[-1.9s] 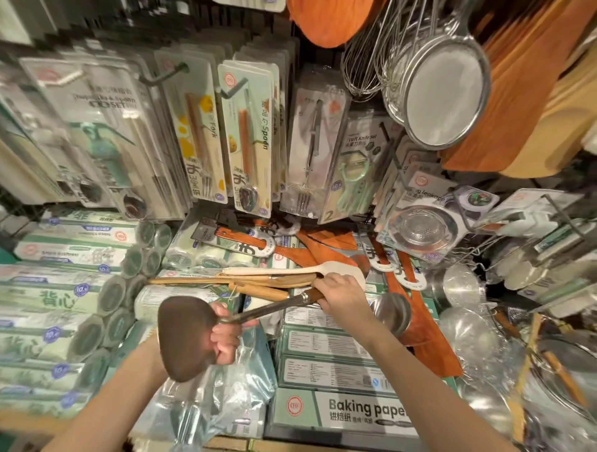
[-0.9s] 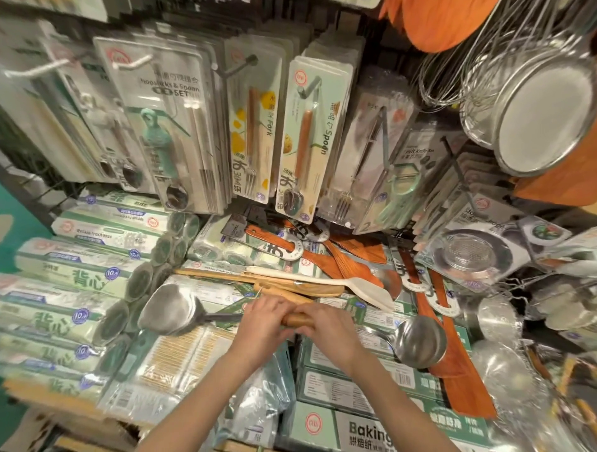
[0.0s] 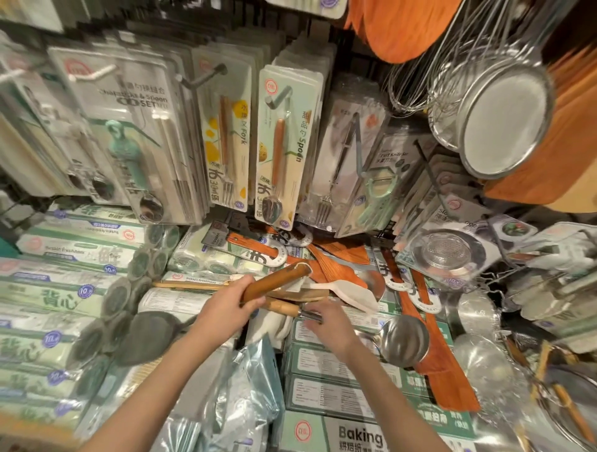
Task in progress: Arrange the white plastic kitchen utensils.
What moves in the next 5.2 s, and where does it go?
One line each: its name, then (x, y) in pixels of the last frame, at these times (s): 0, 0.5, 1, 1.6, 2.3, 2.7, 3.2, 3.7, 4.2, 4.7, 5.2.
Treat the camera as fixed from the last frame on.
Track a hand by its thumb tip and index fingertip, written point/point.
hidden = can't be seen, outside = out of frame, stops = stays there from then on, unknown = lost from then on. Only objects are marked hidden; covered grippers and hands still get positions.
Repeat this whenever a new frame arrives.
steel spatula with dark wooden handle: (207, 315) (196, 307) (221, 297) (477, 331) outside outside outside outside outside outside outside
steel ladle with light wooden handle: (338, 325) (333, 331) (358, 307) outside hidden outside outside outside stops
left hand: (266, 297)/(258, 295) (253, 279)/(251, 281) (273, 254)/(259, 249) outside outside unknown
right hand: (304, 320)/(303, 309) (309, 320)/(304, 319) (351, 287)/(340, 257) outside unknown

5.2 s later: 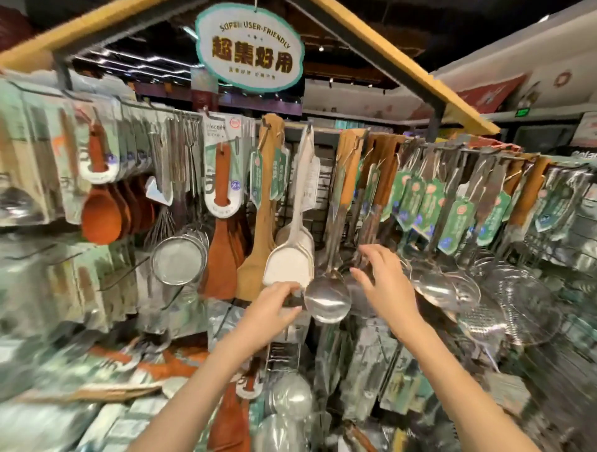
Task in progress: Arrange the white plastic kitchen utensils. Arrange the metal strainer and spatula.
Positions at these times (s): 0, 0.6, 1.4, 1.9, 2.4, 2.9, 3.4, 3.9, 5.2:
white plastic spatula: (140, 387) (140, 387) (140, 387) (152, 392) (147, 392) (100, 394) (96, 353) (107, 303) (291, 225)
light bamboo spatula: (93, 395) (93, 395) (93, 395) (94, 400) (80, 400) (13, 385) (3, 364) (78, 353) (231, 301)
left hand: (303, 303)/(303, 280) (177, 378)/(182, 348) (28, 434)/(43, 406) (33, 438)/(44, 411) (32, 429)/(41, 405) (9, 363)/(29, 351) (20, 348)/(21, 354) (91, 345)/(103, 328) (247, 282)/(249, 278)
right hand: (352, 268)/(360, 244) (221, 382)/(236, 349) (99, 418)/(118, 393) (112, 400)/(113, 381) (102, 398)/(102, 378) (34, 405)/(64, 371) (67, 334)/(71, 326) (88, 264)/(76, 236) (297, 171)/(313, 135)

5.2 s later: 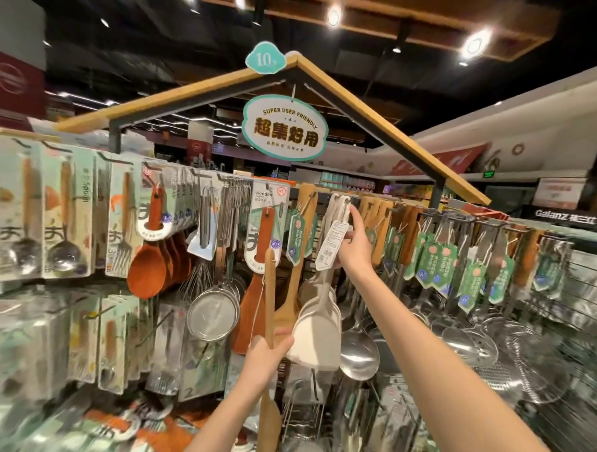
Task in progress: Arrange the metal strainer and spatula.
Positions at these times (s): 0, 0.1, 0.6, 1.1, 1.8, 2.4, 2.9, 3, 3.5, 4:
light bamboo spatula: (270, 354) (266, 350) (265, 340) (295, 311) (297, 306) (307, 287) (305, 272) stops
left hand: (293, 335)/(291, 331) (290, 331)/(289, 330) (275, 303)/(282, 298) (303, 276)/(306, 274) (307, 263)/(311, 258) (270, 297)/(282, 273) (201, 350)/(216, 325) (180, 373)/(196, 345) outside/(170, 437) outside
right hand: (337, 232)/(351, 203) (337, 230)/(350, 202) (356, 247)/(366, 212) (302, 224)/(315, 184) (312, 214)/(321, 190) (310, 214)/(319, 187) (280, 294)/(283, 263) (264, 325)/(266, 293) outside/(227, 418) outside

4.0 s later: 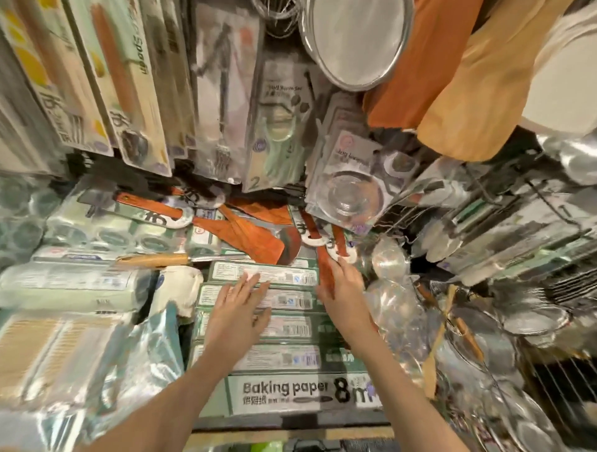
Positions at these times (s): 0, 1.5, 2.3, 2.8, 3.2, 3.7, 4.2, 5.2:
red wooden turner with card label: (353, 284) (269, 294) (226, 278) hidden hidden hidden hidden outside
red wooden turner with card label: (322, 256) (275, 287) (240, 266) hidden hidden hidden hidden outside
left hand: (271, 306)/(267, 279) (266, 295)/(257, 303) (228, 255)/(242, 248) unknown
right hand: (318, 283)/(329, 253) (268, 302)/(249, 270) (229, 267)/(205, 237) unknown

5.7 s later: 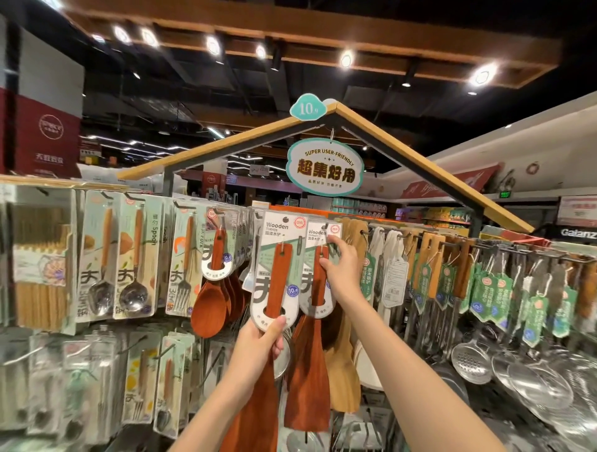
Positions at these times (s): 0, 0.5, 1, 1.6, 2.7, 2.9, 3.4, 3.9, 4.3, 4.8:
red wooden turner with card label: (314, 324) (319, 337) (319, 337) hidden hidden hidden hidden hidden hidden hidden
red wooden turner with card label: (268, 340) (303, 342) (309, 333) (309, 314) stops
left hand: (285, 316)/(286, 330) (318, 320)/(316, 338) (319, 320)/(310, 303) (283, 397)/(281, 372) outside outside outside outside outside outside
right hand: (322, 257)/(328, 233) (316, 252)/(337, 222) (321, 255)/(327, 232) (319, 287)/(319, 252) outside outside outside outside outside outside

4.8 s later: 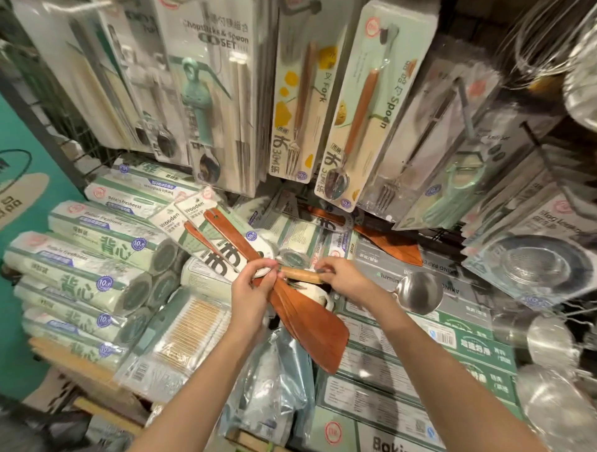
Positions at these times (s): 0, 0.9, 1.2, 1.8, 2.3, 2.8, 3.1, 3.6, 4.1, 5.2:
red wooden turner with card label: (264, 270) (282, 291) (319, 323) outside hidden hidden hidden hidden hidden hidden
red wooden turner with card label: (254, 281) (263, 302) (296, 339) outside hidden hidden hidden hidden hidden hidden
steel ladle with light wooden handle: (359, 284) (363, 263) (418, 271) outside hidden hidden hidden hidden hidden hidden
left hand: (278, 272)/(280, 264) (286, 295)/(295, 288) (328, 335)/(338, 325) outside unknown
right hand: (324, 272)/(315, 270) (347, 267)/(321, 247) (392, 274)/(377, 235) unknown

